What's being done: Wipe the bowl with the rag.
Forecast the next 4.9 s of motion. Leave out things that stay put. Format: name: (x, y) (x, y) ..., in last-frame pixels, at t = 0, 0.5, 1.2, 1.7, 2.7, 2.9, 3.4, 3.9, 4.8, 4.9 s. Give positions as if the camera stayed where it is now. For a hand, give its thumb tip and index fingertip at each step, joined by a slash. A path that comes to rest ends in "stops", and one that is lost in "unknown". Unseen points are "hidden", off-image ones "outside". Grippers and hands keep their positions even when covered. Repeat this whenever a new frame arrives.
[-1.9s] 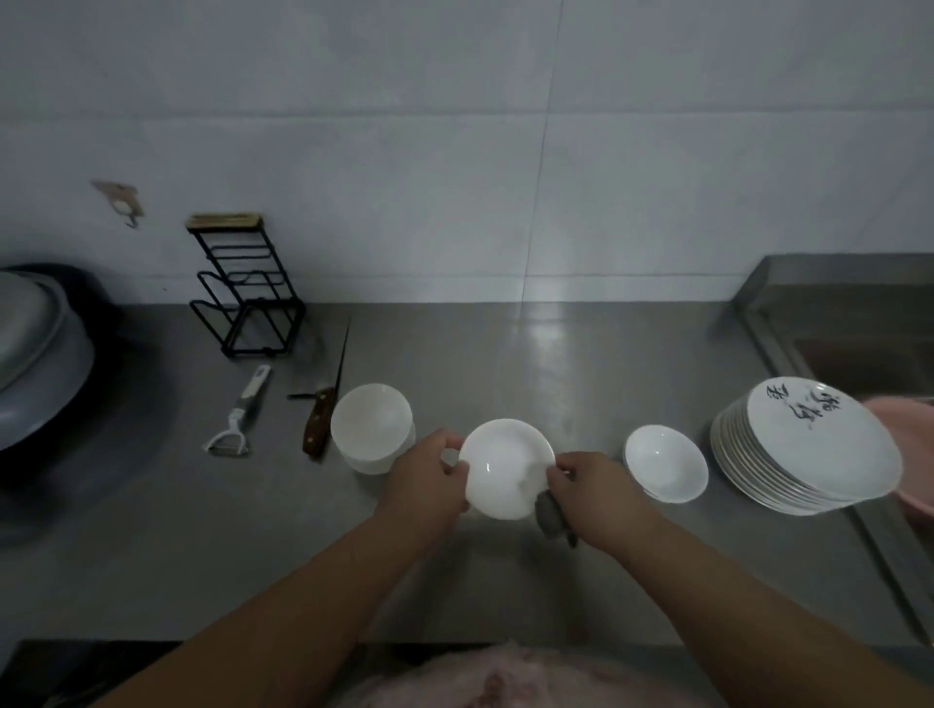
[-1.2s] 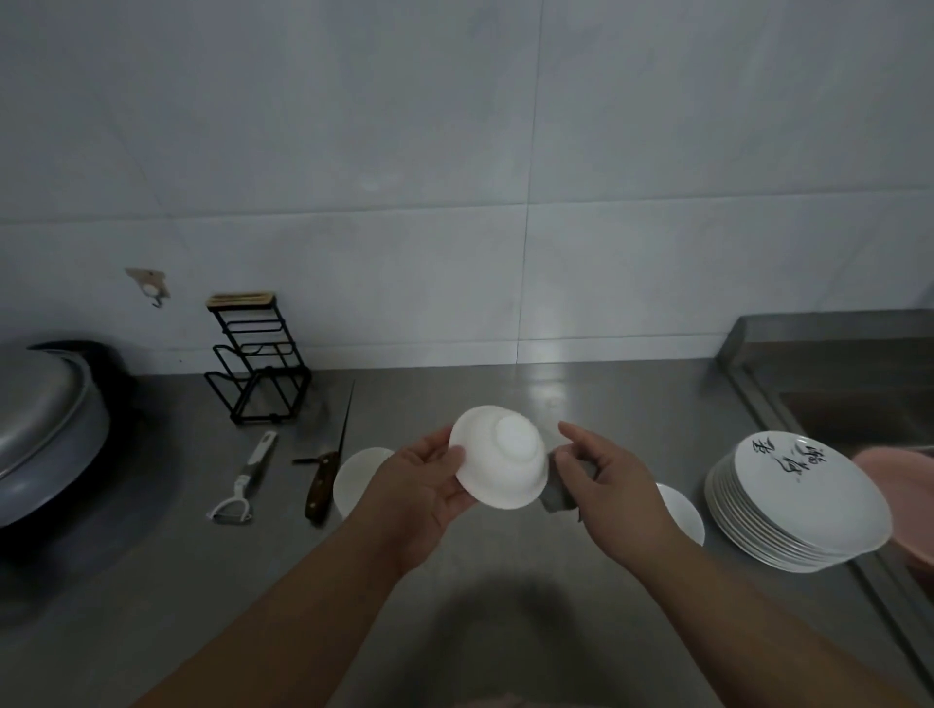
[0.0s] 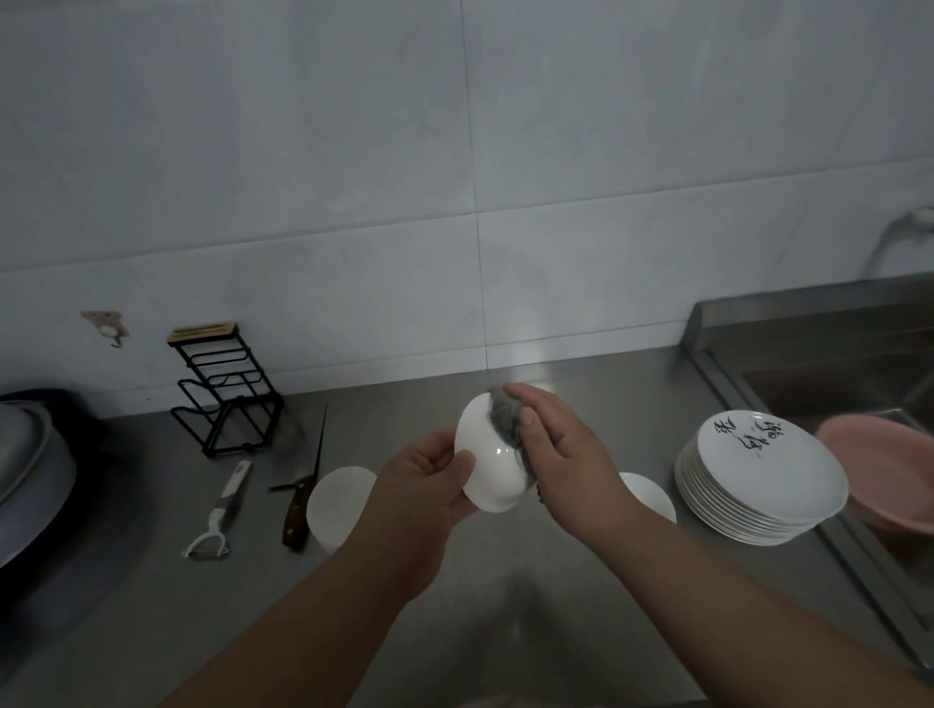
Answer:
small white bowl: (489, 454) (481, 446) (470, 414) (485, 433) (535, 455) (533, 450) (527, 443) (548, 510) (642, 513) (641, 508)
gray rag: (506, 419) (524, 431) (507, 430) (517, 445) (570, 454) (545, 517) (579, 548) (598, 592) (698, 595) (698, 585)
left hand: (466, 456)/(476, 434) (456, 453)/(467, 431) (451, 421)/(462, 396) (458, 434)/(478, 422) (504, 460)/(523, 451) (524, 488)/(539, 472) (498, 459)/(512, 441) (502, 490)/(510, 485) (625, 532)/(619, 499) (626, 529)/(619, 492)
right hand: (524, 409)/(507, 386) (502, 434)/(508, 391) (522, 372)/(498, 375) (531, 399)/(525, 384) (589, 436)/(584, 411) (576, 447)/(530, 463) (566, 496)/(569, 540) (589, 530)/(585, 558) (668, 545)/(672, 501) (666, 539)/(664, 497)

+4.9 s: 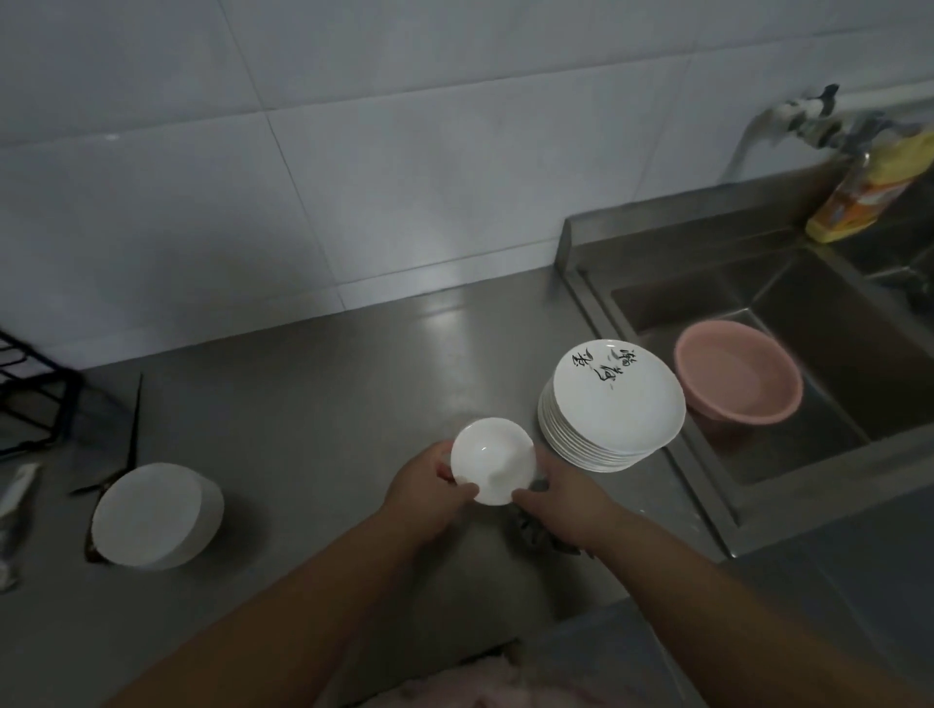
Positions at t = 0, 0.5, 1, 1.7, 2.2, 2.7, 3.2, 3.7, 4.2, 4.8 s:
small white bowl: (149, 514) (149, 514) (149, 514) (149, 514) (150, 513) (157, 512) (310, 583) (329, 592) (331, 586) (328, 583)
gray rag: (541, 534) (532, 515) (522, 499) (264, 529) (198, 542) (207, 549) (343, 608) (370, 598) (337, 565) (344, 562)
left hand: (474, 489)/(470, 448) (485, 486)/(471, 439) (454, 479)/(429, 430) (108, 536)/(100, 512) (109, 547)/(106, 503) (111, 542)/(95, 497) (273, 601)/(279, 560) (293, 610)/(304, 566) (292, 592)/(309, 567) (287, 577)/(311, 551)
right hand: (512, 494)/(516, 447) (514, 479)/(515, 445) (501, 470)/(518, 428) (223, 519)/(250, 497) (165, 531)/(200, 469) (177, 529)/(206, 489) (326, 586)/(359, 570) (354, 571)/(382, 563) (285, 643)/(330, 574) (314, 665)/(341, 588)

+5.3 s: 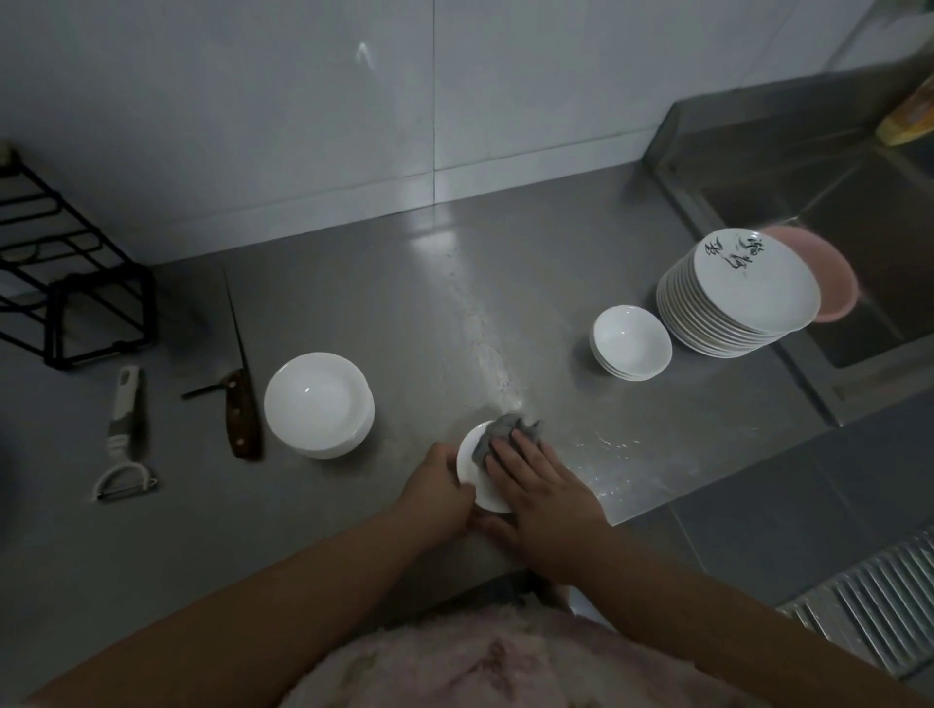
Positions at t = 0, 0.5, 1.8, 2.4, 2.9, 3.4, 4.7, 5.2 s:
small white bowl: (495, 466) (501, 467) (515, 459) (525, 453) (512, 414) (517, 300) (511, 307) (495, 295)
gray rag: (505, 436) (514, 445) (527, 447) (537, 483) (554, 455) (557, 365) (564, 294) (546, 275)
left hand: (465, 480)/(462, 461) (462, 461)/(461, 469) (490, 449)/(478, 455) (488, 464)/(484, 461) (469, 412)/(464, 414) (453, 303)/(455, 294) (462, 312)/(483, 279) (457, 315)/(479, 281)
right hand: (476, 511)/(492, 458) (482, 512)/(498, 460) (500, 511)/(506, 460) (514, 469)/(534, 505) (555, 397)/(553, 410) (585, 293)/(580, 291) (579, 277)/(562, 214) (552, 262)/(557, 200)

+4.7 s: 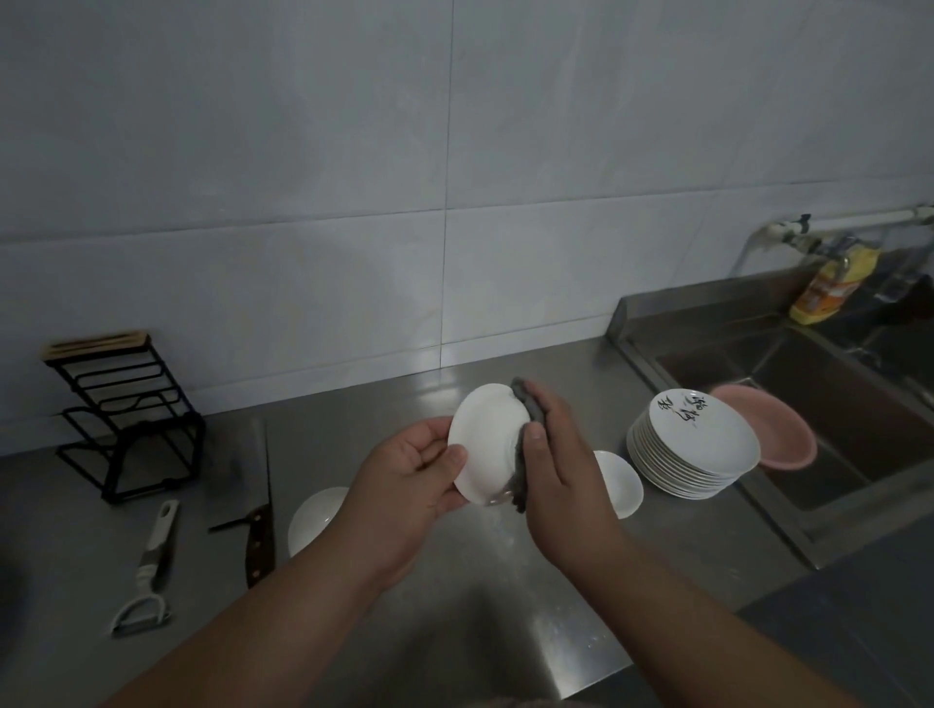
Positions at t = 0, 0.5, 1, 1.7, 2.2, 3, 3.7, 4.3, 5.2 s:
small white bowl: (489, 444) (479, 436) (488, 428) (510, 428) (502, 414) (554, 413) (630, 421) (639, 471) (614, 476)
gray rag: (524, 435) (513, 423) (515, 451) (539, 444) (533, 427) (572, 448) (684, 457) (683, 494) (655, 523)
left hand: (457, 447)/(471, 425) (454, 450)/(469, 426) (463, 455)/(475, 425) (496, 443)/(513, 431) (481, 438)/(499, 422) (544, 446)/(556, 432) (588, 425)/(599, 420) (596, 461)/(609, 466) (606, 485)/(582, 462)
right hand: (531, 424)/(520, 385) (515, 414)/(519, 376) (533, 413)/(525, 394) (555, 411)/(539, 389) (546, 409)/(553, 381) (582, 425)/(570, 413) (671, 407)/(655, 413) (668, 459)/(668, 459) (642, 488)/(625, 456)

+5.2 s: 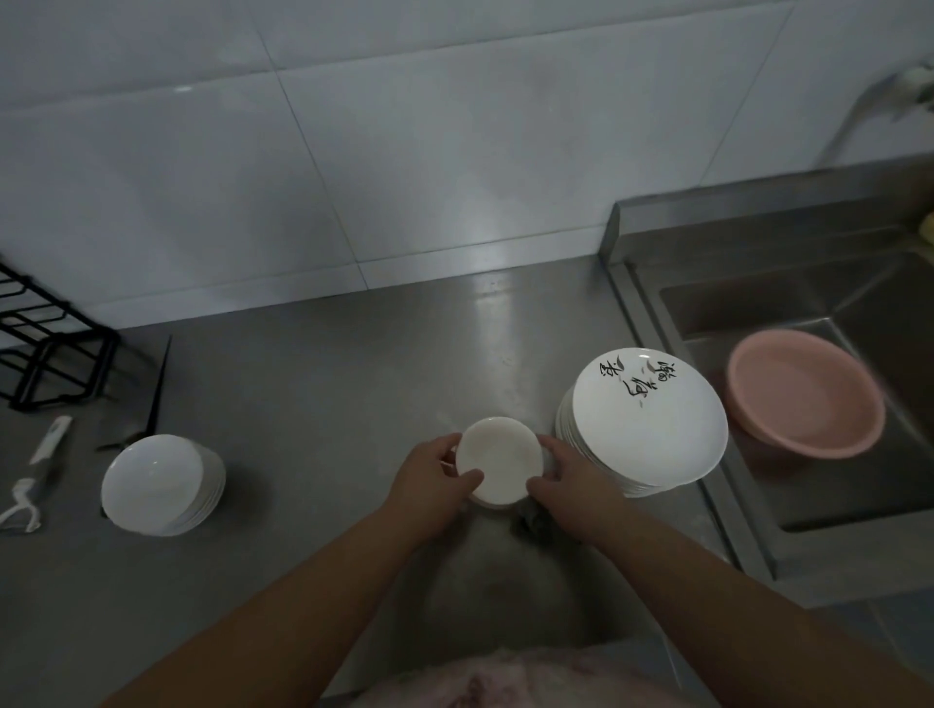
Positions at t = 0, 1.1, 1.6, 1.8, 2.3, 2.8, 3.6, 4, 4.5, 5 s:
small white bowl: (153, 482) (153, 482) (163, 480) (162, 481) (225, 509) (324, 560) (323, 554) (323, 553) (324, 558) (334, 548)
gray rag: (537, 526) (310, 505) (193, 515) (189, 512) (251, 551) (340, 606) (295, 543) (301, 559) (323, 545) (337, 537)
left hand: (479, 472)/(466, 436) (174, 490)/(173, 466) (108, 497)/(108, 468) (107, 500)/(107, 466) (164, 518)/(169, 470) (278, 573)/(293, 527) (272, 562)/(290, 538) (273, 561)/(292, 532) (277, 564)/(295, 533) (289, 540)/(286, 548)
right hand: (529, 482)/(533, 433) (284, 474)/(309, 446) (164, 495)/(197, 445) (162, 495)/(198, 449) (234, 515)/(264, 485) (327, 573)/(360, 542) (261, 614)/(294, 547) (263, 630)/(304, 581) (282, 634)/(318, 562) (291, 625)/(334, 561)

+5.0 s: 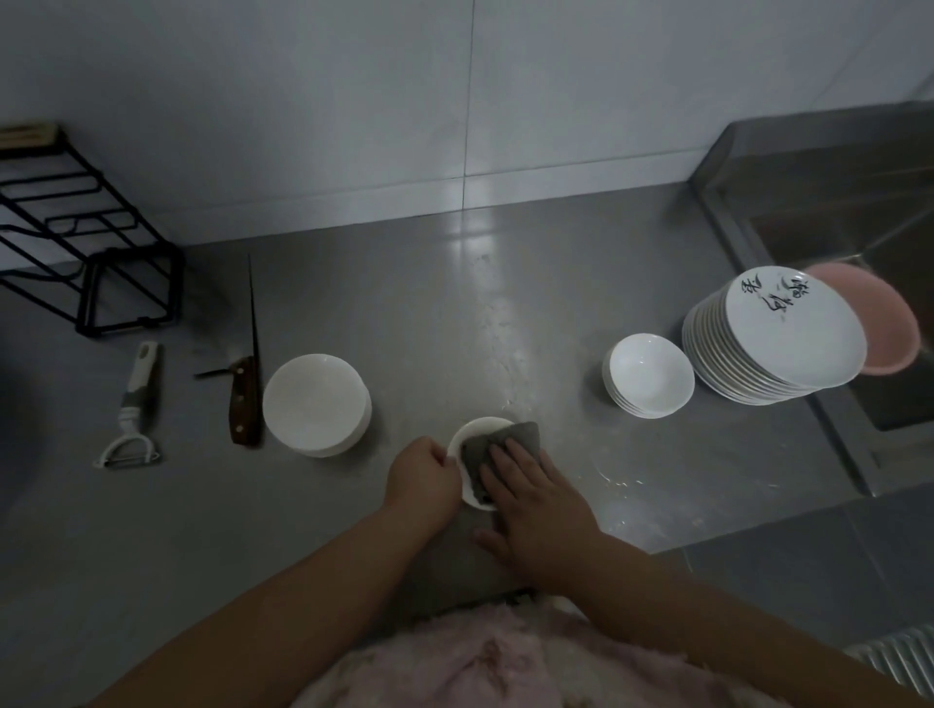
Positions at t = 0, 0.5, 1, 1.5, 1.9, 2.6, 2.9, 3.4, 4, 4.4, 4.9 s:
small white bowl: (486, 463) (492, 460) (494, 463) (499, 459) (506, 447) (497, 382) (504, 352) (487, 320) (506, 319) (498, 311) (521, 282)
gray rag: (496, 451) (497, 452) (498, 454) (504, 453) (517, 475) (533, 430) (548, 391) (590, 319) (559, 286) (560, 292) (562, 297)
left hand: (448, 455)/(446, 463) (462, 446)/(462, 446) (461, 436)/(458, 443) (473, 434)/(473, 443) (467, 451)/(471, 456) (464, 370)/(467, 389) (441, 333)/(457, 321) (436, 332)/(450, 302) (471, 340)/(493, 300) (456, 313)/(477, 275) (476, 307)/(496, 271)
right hand: (475, 530)/(489, 474) (471, 514)/(489, 468) (478, 517)/(489, 468) (492, 500)/(484, 467) (497, 483)/(510, 508) (561, 371)/(544, 400) (577, 328)/(548, 336) (620, 300)/(587, 283) (579, 322)/(566, 244) (574, 285)/(561, 216) (600, 241)/(571, 220)

